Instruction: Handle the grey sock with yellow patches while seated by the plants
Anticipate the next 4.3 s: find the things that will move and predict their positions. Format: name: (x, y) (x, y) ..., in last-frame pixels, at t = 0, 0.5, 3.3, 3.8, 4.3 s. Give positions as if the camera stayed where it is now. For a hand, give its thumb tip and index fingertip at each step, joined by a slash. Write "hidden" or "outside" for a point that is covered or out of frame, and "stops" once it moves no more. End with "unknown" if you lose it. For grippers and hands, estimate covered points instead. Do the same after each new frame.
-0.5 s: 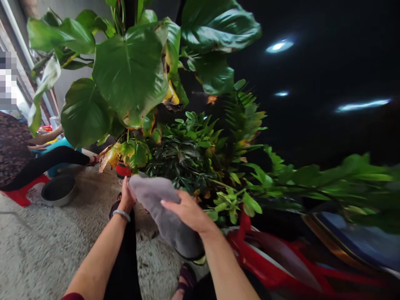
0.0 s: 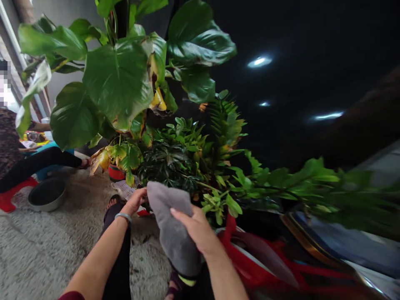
grey cloth sock with yellow patches: (174, 228) (176, 240) hidden (186, 248) (173, 249)
right hand: (169, 205)/(167, 201) (176, 211)/(176, 207) unknown

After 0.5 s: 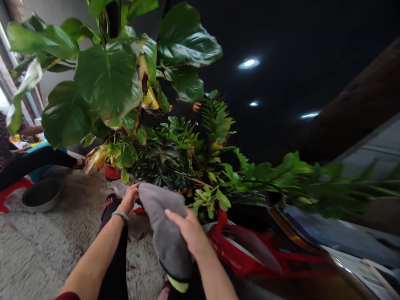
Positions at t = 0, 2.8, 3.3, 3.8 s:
grey cloth sock with yellow patches: (167, 232) hidden (176, 238) (164, 239)

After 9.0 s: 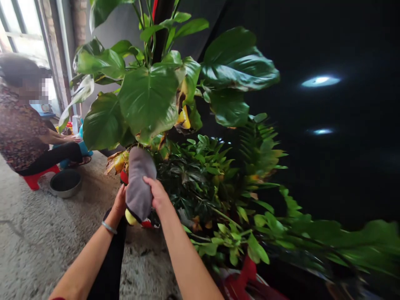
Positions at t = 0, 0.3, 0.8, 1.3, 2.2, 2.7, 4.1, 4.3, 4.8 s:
grey cloth sock with yellow patches: (139, 183) (160, 230) (146, 233) (145, 234) (161, 194) (198, 210) (190, 297) outside outside
left hand: (126, 184)/(135, 186) (121, 185)/(130, 185) (127, 184)/(133, 184) (126, 184)/(134, 185) (132, 185)/(135, 184) (144, 193)/(145, 195) (160, 208)/(156, 206) stops
right hand: (143, 179)/(145, 178) (158, 207)/(158, 203) (145, 211)/(146, 207) (146, 213)/(145, 211) (159, 194)/(159, 192) (201, 212)/(197, 209) (204, 289)/(200, 279) outside outside

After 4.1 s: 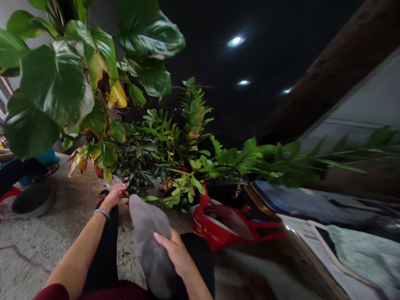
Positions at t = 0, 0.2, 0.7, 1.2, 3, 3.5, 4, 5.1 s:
grey cloth sock with yellow patches: (152, 243) (231, 244) (217, 242) (166, 256) (154, 165) (150, 185) (152, 202) (149, 211)
right hand: (159, 233)/(159, 227) (237, 229)/(230, 228) (222, 225)/(217, 224) (166, 230)/(164, 229) (152, 170)/(153, 168) (152, 182)/(154, 177) (153, 185)/(153, 178) (148, 191)/(150, 187)

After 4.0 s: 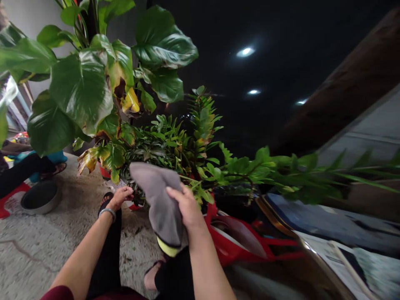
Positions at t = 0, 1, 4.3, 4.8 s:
grey cloth sock with yellow patches: (162, 204) (159, 214) (149, 195) (173, 176)
right hand: (164, 187)/(163, 181) (158, 193)/(159, 190) (151, 185)/(151, 183) (168, 180)/(170, 180)

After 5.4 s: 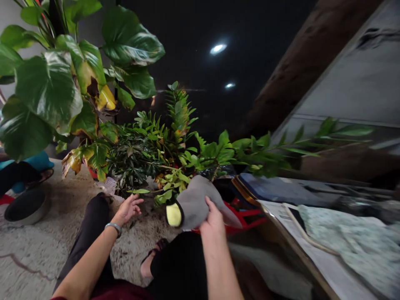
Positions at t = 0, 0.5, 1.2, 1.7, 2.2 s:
grey cloth sock with yellow patches: (195, 204) (204, 202) (165, 222) (177, 211) (188, 200)
left hand: (134, 195)/(139, 197) (137, 188)/(137, 190) (155, 191)/(148, 186) (151, 191)/(145, 188) (152, 192)/(146, 189)
right hand: (206, 198)/(206, 198) (209, 196)/(207, 196) (170, 214)/(169, 213) unknown

